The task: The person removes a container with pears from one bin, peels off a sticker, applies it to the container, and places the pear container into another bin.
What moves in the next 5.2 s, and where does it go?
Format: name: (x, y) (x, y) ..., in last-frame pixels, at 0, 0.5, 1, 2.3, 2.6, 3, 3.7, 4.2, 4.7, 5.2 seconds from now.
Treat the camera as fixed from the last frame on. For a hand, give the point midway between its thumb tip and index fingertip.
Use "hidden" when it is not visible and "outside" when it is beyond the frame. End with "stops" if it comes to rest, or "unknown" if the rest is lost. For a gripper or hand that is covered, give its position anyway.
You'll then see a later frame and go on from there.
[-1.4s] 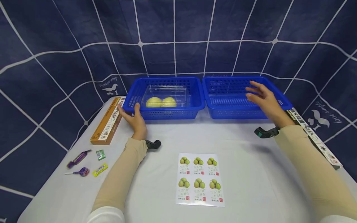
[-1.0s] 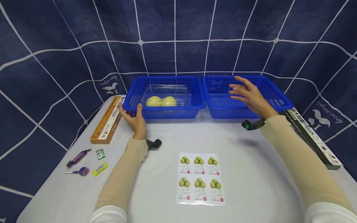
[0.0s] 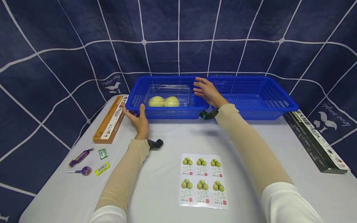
clear plastic container of pears: (168, 98) (168, 98) (167, 96) (196, 83) (198, 87) (202, 96) (206, 120) (205, 132) (203, 132) (202, 131)
right hand: (194, 80) (184, 89) (182, 89) (216, 69) (223, 75) (231, 86) (236, 112) (231, 124) (226, 123) (224, 123)

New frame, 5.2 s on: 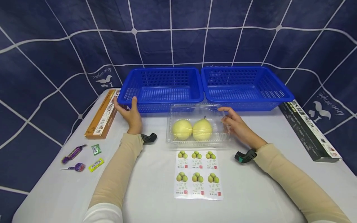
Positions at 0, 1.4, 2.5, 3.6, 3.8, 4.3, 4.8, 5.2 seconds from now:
pear label sticker: (182, 160) (182, 160) (182, 159) (183, 161) (186, 163) (200, 150) (202, 124) (198, 115)
left hand: (119, 95) (175, 168) (175, 161) (176, 162) (175, 162) (161, 140) (162, 111) (168, 114)
right hand: (220, 116) (189, 162) (186, 158) (190, 162) (192, 161) (209, 147) (208, 120) (201, 111)

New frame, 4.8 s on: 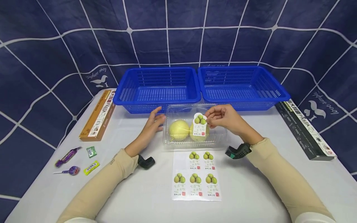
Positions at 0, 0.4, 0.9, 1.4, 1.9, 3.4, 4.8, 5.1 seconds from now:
clear plastic container of pears: (195, 125) (195, 125) (195, 125) (195, 125) (195, 125) (195, 125) (206, 122) (210, 99)
pear label sticker: (200, 125) (195, 115) (195, 117) (195, 118) (195, 119) (196, 119) (203, 114) (206, 90)
left hand: (159, 112) (165, 114) (166, 116) (166, 116) (166, 116) (168, 120) (168, 114) (171, 91)
right hand: (205, 121) (199, 111) (198, 113) (198, 113) (194, 119) (284, 92) stops

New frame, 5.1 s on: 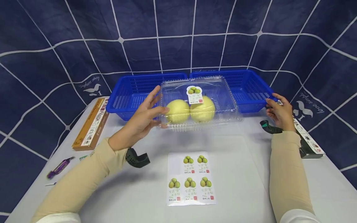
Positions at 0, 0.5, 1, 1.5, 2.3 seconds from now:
clear plastic container of pears: (199, 103) (212, 77) (227, 75) (230, 86) (231, 92)
pear label sticker: (195, 95) (209, 67) (225, 67) (228, 78) (227, 87)
left hand: (161, 96) (178, 69) (200, 68) (207, 77) (209, 85)

